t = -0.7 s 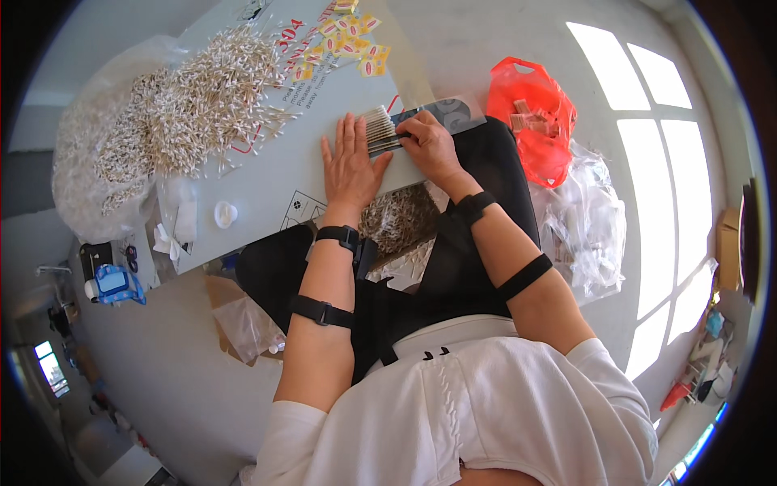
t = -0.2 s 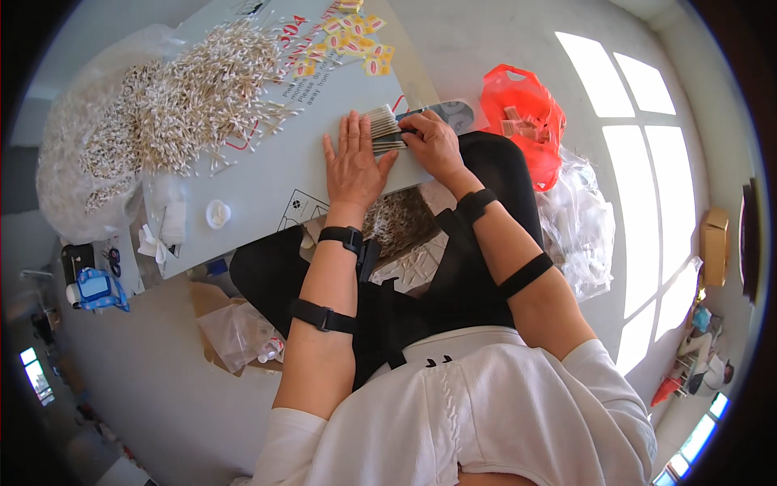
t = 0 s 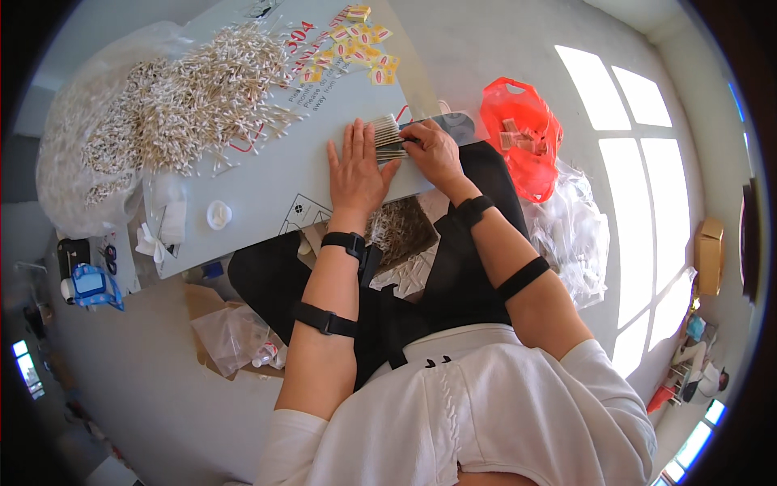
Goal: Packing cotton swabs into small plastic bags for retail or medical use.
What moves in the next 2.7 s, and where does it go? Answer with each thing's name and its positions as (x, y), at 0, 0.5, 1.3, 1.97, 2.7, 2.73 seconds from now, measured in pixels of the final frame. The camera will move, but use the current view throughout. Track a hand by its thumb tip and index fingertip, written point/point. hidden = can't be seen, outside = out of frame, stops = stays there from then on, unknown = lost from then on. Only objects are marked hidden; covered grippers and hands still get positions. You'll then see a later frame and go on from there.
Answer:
right hand: (406, 145)/(405, 135) (406, 143)/(405, 136) (403, 137)/(401, 135) (400, 133)/(398, 131) (390, 120)/(389, 121) (389, 117)/(388, 118)

